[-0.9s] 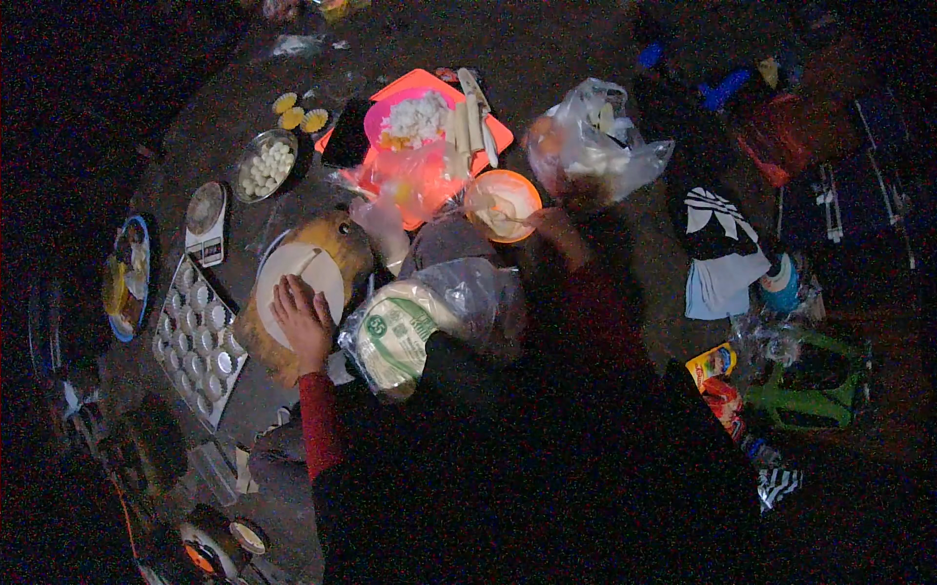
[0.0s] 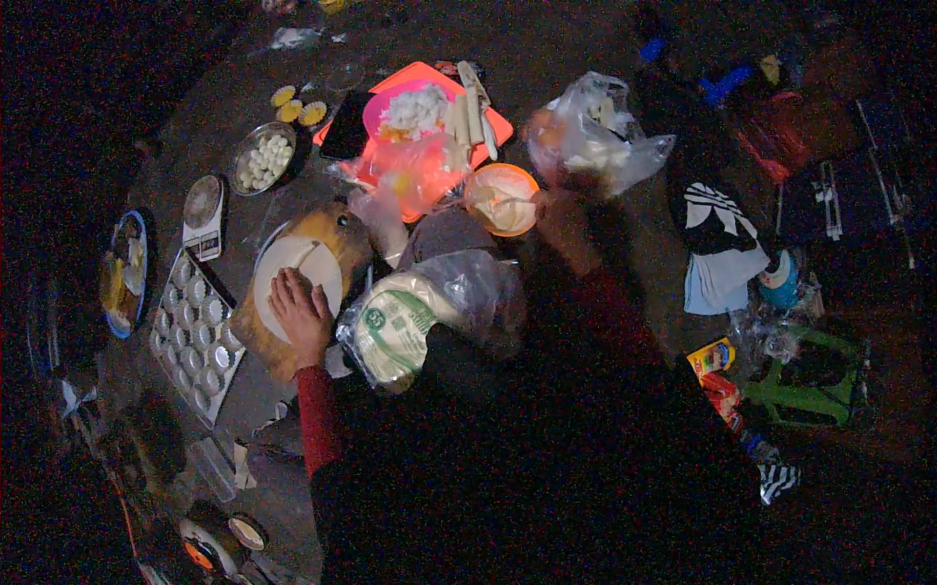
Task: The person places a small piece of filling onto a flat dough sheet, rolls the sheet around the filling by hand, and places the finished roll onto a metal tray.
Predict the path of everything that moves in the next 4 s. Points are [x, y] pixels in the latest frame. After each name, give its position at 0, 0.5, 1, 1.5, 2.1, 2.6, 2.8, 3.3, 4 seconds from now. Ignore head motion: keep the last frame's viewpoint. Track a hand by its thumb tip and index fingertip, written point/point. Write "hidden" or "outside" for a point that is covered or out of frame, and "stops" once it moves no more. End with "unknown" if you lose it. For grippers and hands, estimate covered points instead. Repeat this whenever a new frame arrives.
metal spoon: [518, 200] [523, 197] [520, 215] [532, 209] [544, 145] [293, 217] [288, 237] stops
right hand: [542, 206]/[536, 205] [542, 193]/[545, 195] [547, 209]/[549, 210] [554, 210]/[551, 212] [581, 150]/[569, 149] [314, 196]/[321, 188] [298, 217]/[303, 207] [285, 231]/[292, 220] [292, 225]/[297, 216]

